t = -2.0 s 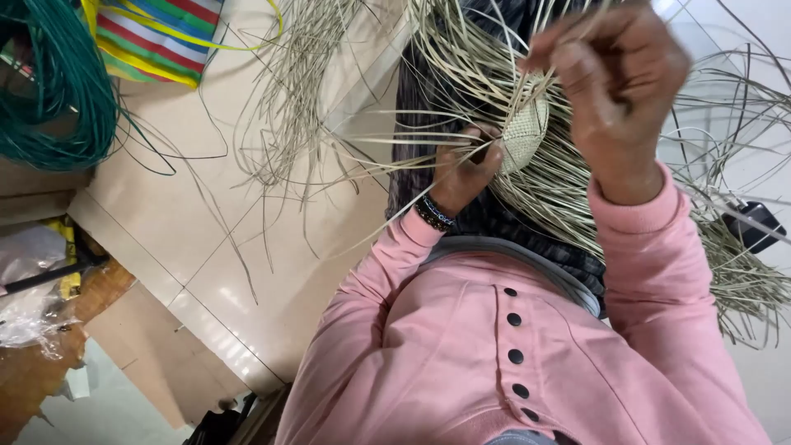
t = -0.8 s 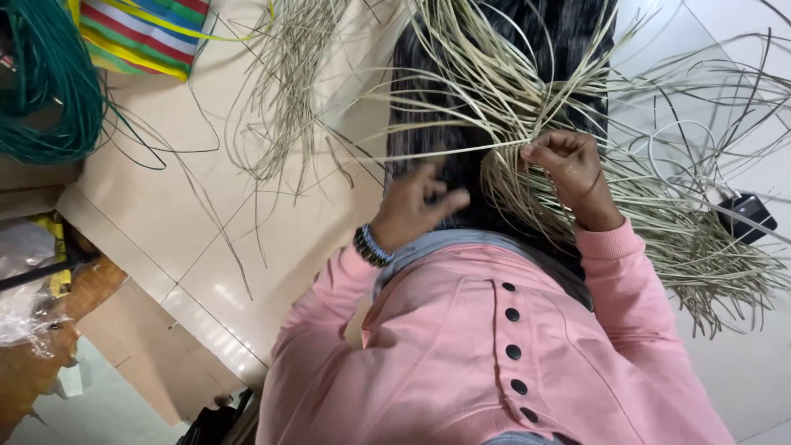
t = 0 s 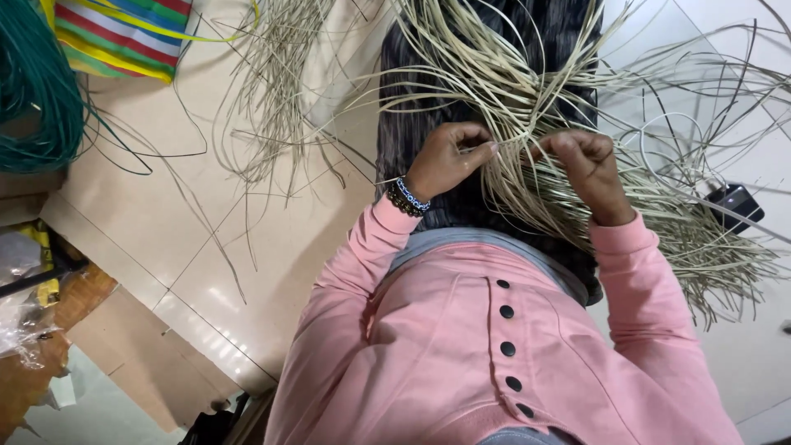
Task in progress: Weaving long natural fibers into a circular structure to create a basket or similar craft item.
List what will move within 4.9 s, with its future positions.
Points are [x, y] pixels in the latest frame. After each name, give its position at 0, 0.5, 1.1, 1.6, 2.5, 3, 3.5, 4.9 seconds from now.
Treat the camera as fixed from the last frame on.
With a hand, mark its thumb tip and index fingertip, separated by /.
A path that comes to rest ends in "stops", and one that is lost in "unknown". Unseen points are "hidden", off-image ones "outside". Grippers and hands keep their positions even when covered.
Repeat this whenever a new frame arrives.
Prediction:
left hand: [493, 142]/[493, 146] [504, 147]/[507, 143] [501, 146]/[498, 155] [495, 155]/[505, 152] [496, 150]/[507, 149] [499, 150]/[505, 144] [503, 162]/[505, 151] [511, 165]/[510, 151]
right hand: [548, 135]/[533, 149] [517, 155]/[510, 146] [508, 176]/[507, 167] [512, 162]/[508, 156] [512, 164]/[509, 161] [514, 166]/[514, 173] [508, 165]/[505, 156] [502, 153]/[503, 155]

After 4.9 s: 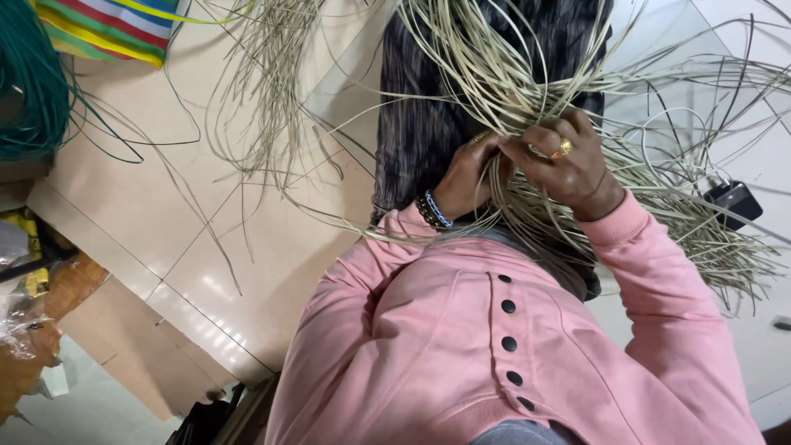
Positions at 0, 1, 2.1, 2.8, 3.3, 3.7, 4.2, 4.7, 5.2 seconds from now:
woven straw piece with long loose fibers: [529, 124] [525, 132] [524, 120] [517, 136] [526, 122] [517, 133] [525, 135] [524, 135] [517, 136]
left hand: [517, 160]/[517, 145] [508, 149]/[505, 150] [514, 169]/[505, 164] [496, 141]/[496, 143] [492, 123]/[518, 130] [498, 128]/[500, 139] [505, 142]/[512, 139] [513, 147]/[484, 160] [505, 144]/[478, 164]
right hand: [510, 148]/[510, 150] [519, 154]/[513, 156] [485, 151]/[488, 146] [536, 189]/[530, 166] [470, 181]/[483, 179] [546, 258]/[550, 250] [695, 308]/[685, 307] [710, 239]/[714, 230] [498, 173]/[503, 185]

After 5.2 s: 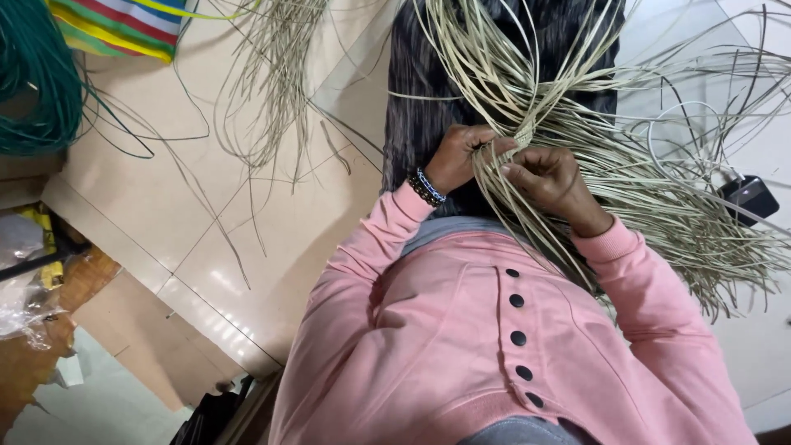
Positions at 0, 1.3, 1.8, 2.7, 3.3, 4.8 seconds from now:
left hand: [511, 138]/[484, 159] [496, 153]/[496, 141] [503, 159]/[498, 155] [507, 158]/[505, 151] [506, 167]/[489, 159] [496, 148]/[492, 160]
right hand: [504, 169]/[509, 181] [519, 139]/[522, 134] [515, 126]/[519, 125] [500, 162]/[505, 145] [470, 216]/[471, 208] [445, 239]/[437, 234]

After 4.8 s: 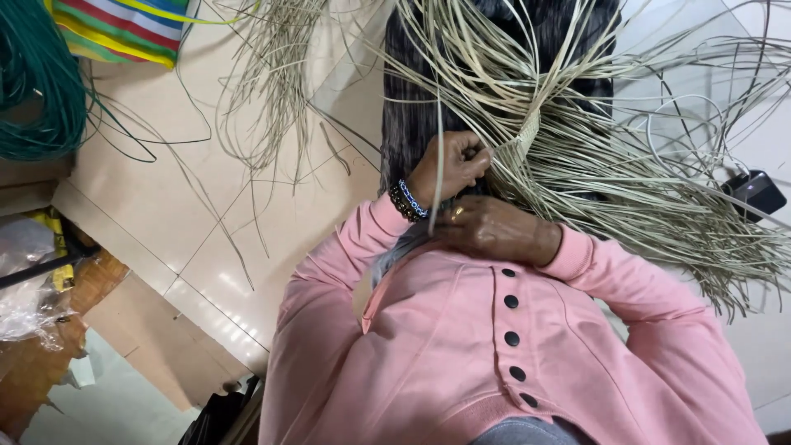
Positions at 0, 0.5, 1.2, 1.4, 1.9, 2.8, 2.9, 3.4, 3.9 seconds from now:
woven straw piece with long loose fibers: [526, 131] [526, 125] [536, 116] [536, 115] [533, 118] [530, 120] [530, 120] [527, 126] [530, 120]
left hand: [491, 149]/[488, 162] [489, 151]/[494, 155] [473, 148]/[491, 151] [493, 242]/[504, 244] [492, 164]/[491, 152] [498, 159]/[503, 153] [501, 159]/[506, 150] [494, 148]/[501, 142] [501, 157]/[506, 144]
right hand: [442, 241]/[434, 237] [534, 157]/[523, 134] [507, 145]/[508, 143] [509, 143]/[508, 143] [515, 148]/[511, 145] [509, 154]/[506, 144] [512, 151]/[503, 144] [507, 167]/[507, 163] [507, 152]/[510, 145]

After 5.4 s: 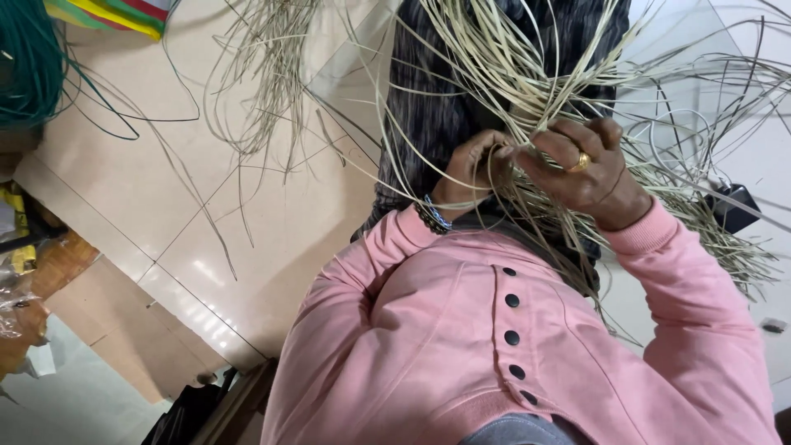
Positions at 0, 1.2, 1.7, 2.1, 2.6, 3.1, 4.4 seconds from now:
left hand: [509, 149]/[515, 151] [500, 169]/[511, 151] [519, 162]/[517, 158] [510, 164]/[509, 155] [500, 154]/[512, 165] [498, 164]/[498, 159] [502, 144]/[505, 159]
right hand: [519, 148]/[525, 158] [505, 144]/[504, 149] [509, 142]/[509, 140] [504, 151]/[510, 151] [514, 145]/[521, 157] [514, 146]/[527, 151] [480, 178]/[488, 182]

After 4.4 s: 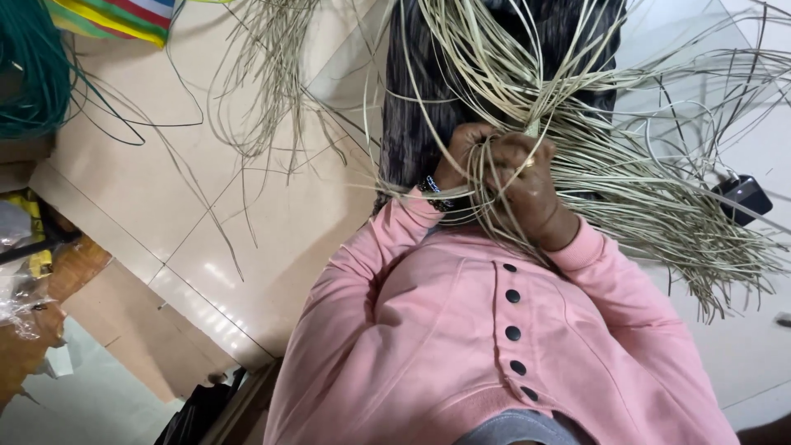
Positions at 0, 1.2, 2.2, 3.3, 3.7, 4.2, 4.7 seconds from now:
woven straw piece with long loose fibers: [531, 126] [526, 139] [514, 139] [526, 122] [524, 119] [534, 131] [541, 130]
left hand: [497, 143]/[501, 157] [522, 157]/[486, 170] [470, 163]/[469, 146] [499, 145]/[497, 132] [500, 137]/[461, 165] [539, 137]/[500, 121] [543, 135]/[533, 109]
right hand: [474, 177]/[483, 181] [555, 174]/[539, 171] [485, 184]/[520, 208] [501, 158]/[494, 137] [502, 150]/[521, 141] [437, 205]/[432, 201] [380, 270]/[380, 266]

